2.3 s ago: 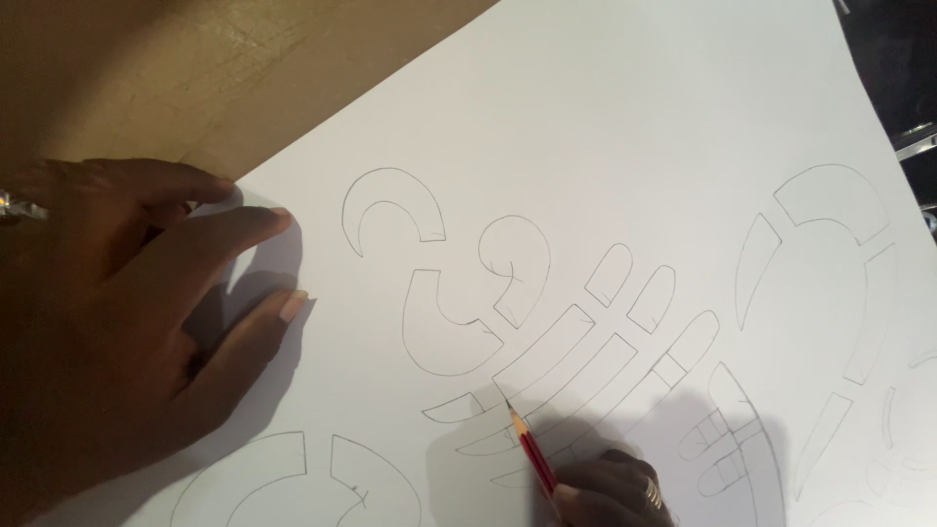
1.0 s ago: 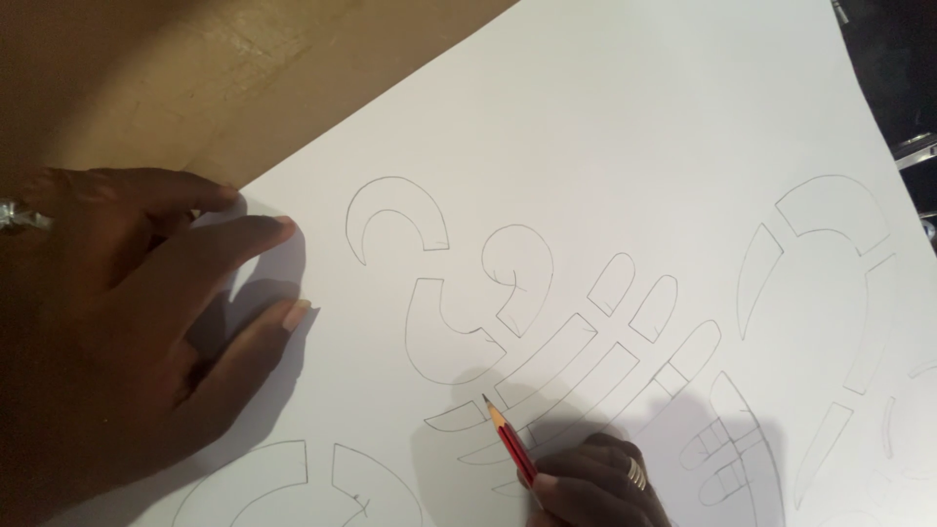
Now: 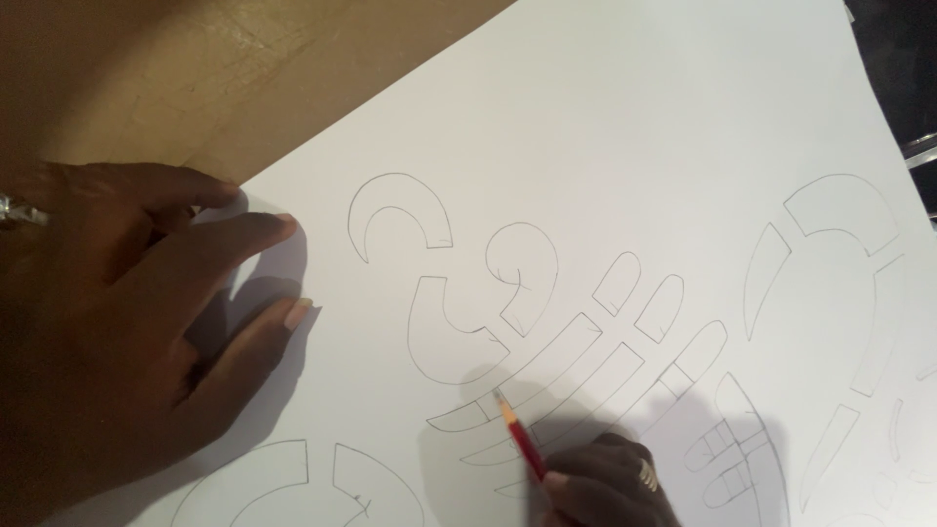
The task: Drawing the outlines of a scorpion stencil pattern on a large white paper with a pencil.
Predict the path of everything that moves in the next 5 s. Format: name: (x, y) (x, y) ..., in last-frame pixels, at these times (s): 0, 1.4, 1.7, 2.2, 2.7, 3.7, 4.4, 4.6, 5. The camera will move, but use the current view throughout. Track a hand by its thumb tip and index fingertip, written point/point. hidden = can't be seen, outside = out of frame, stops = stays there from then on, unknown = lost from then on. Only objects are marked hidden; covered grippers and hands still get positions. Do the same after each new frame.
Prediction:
red pencil: (530, 452) (670, 416) (667, 419) (675, 411) (674, 404) (668, 407) (671, 436) stops
left hand: (290, 320)/(270, 233) (263, 340)/(238, 246) (266, 344)/(254, 253) (258, 339)/(237, 250) (264, 343)/(243, 253) (257, 344)/(235, 248) (259, 334)/(239, 246) stops
right hand: (546, 493)/(561, 477) (676, 433)/(686, 403) (677, 434)/(683, 407) (682, 437)/(690, 401) (679, 431)/(681, 400) (675, 432)/(675, 394) (689, 447)/(697, 431) (687, 448)/(689, 430) (692, 447)/(698, 429)

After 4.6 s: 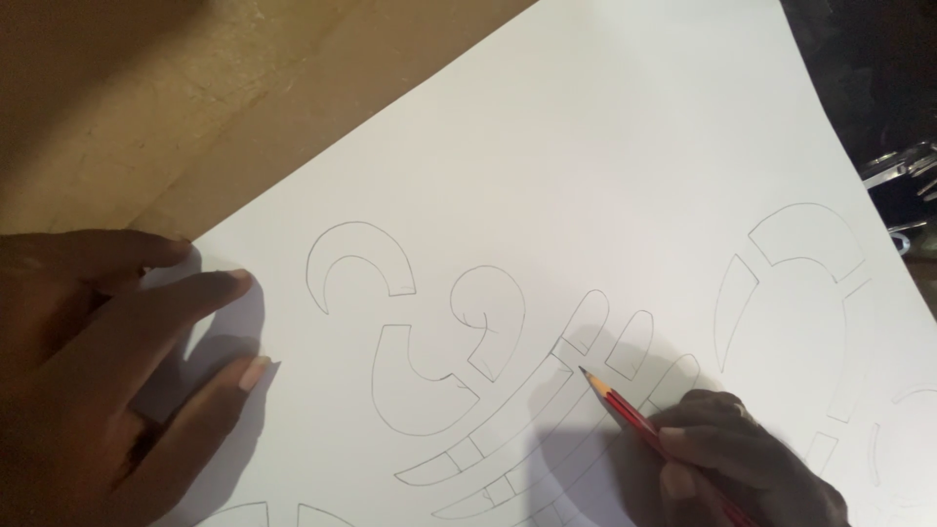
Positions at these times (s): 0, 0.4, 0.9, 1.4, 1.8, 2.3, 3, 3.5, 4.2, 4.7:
red pencil: (653, 438) (653, 442) (666, 431) (677, 437) (677, 444) (678, 440) (670, 449) (693, 456) (693, 453) (697, 446)
right hand: (668, 455)/(668, 437) (672, 455)/(677, 436) (684, 446)/(688, 430) (701, 460)/(695, 432) (708, 468)/(711, 442) (714, 464)/(713, 437) (719, 475)/(717, 440) (732, 504)/(734, 465) (724, 495)/(723, 461) (737, 482)/(733, 446)

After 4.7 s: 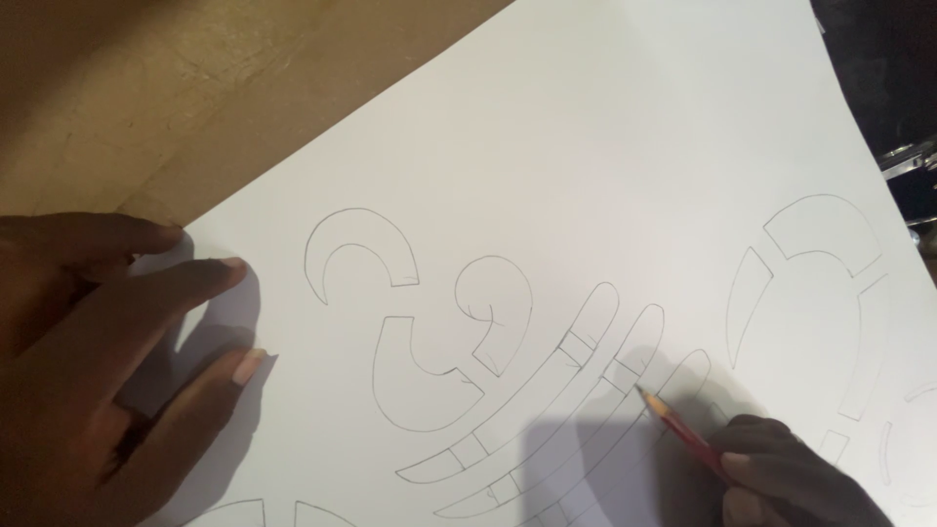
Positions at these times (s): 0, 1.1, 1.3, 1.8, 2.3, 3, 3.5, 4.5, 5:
red pencil: (700, 448) (578, 475) (553, 457) (550, 455) (558, 450) (547, 453) (543, 461) (542, 465) (555, 453)
left hand: (237, 356)/(218, 270) (242, 358)/(220, 275) (253, 356)/(233, 271) (237, 363)/(214, 273) (246, 366)/(221, 275) (244, 372)/(225, 282) (242, 374)/(212, 283) (238, 368)/(208, 280) (243, 374)/(217, 293)
right hand: (739, 486)/(737, 450) (652, 520)/(653, 482) (570, 475)/(598, 459) (572, 480)/(592, 459) (580, 495)/(595, 458) (566, 474)/(589, 464) (566, 502)/(586, 472) (562, 498)/(587, 470) (565, 487)/(584, 448)

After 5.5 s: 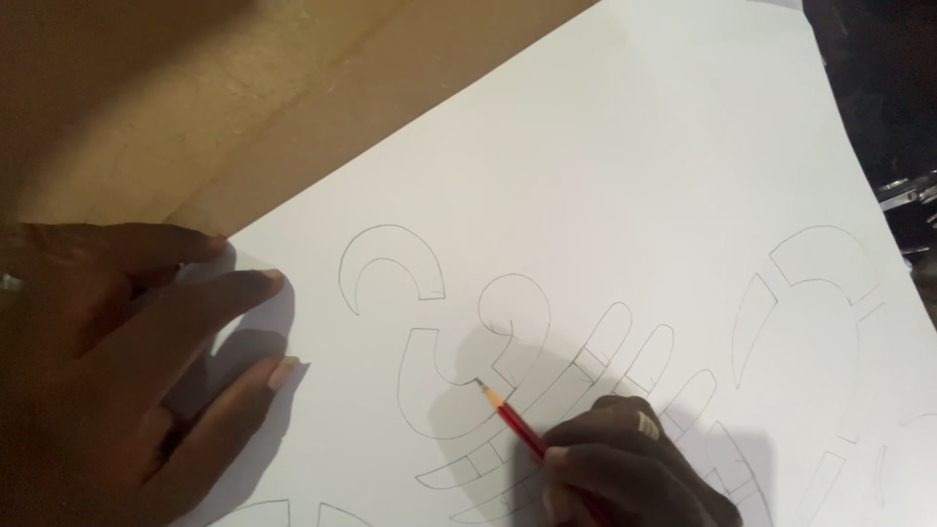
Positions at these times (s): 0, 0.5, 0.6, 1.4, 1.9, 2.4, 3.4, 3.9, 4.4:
red pencil: (539, 446) (549, 443) (553, 439) (576, 418) (571, 419) (570, 420) (572, 416) (575, 420) (566, 414)
left hand: (272, 372)/(252, 287) (274, 373)/(256, 283) (272, 375)/(252, 285) (285, 398)/(271, 309) (290, 395)/(275, 312) (292, 396)/(276, 313) (295, 399)/(272, 313) (299, 397)/(275, 316) (292, 400)/(277, 320)
right hand: (545, 462)/(563, 437) (552, 470)/(571, 436) (549, 452)/(571, 430) (549, 405)/(548, 383) (558, 393)/(556, 391) (547, 393)/(556, 392) (547, 391)/(556, 385) (558, 399)/(559, 392) (540, 389)/(545, 382)

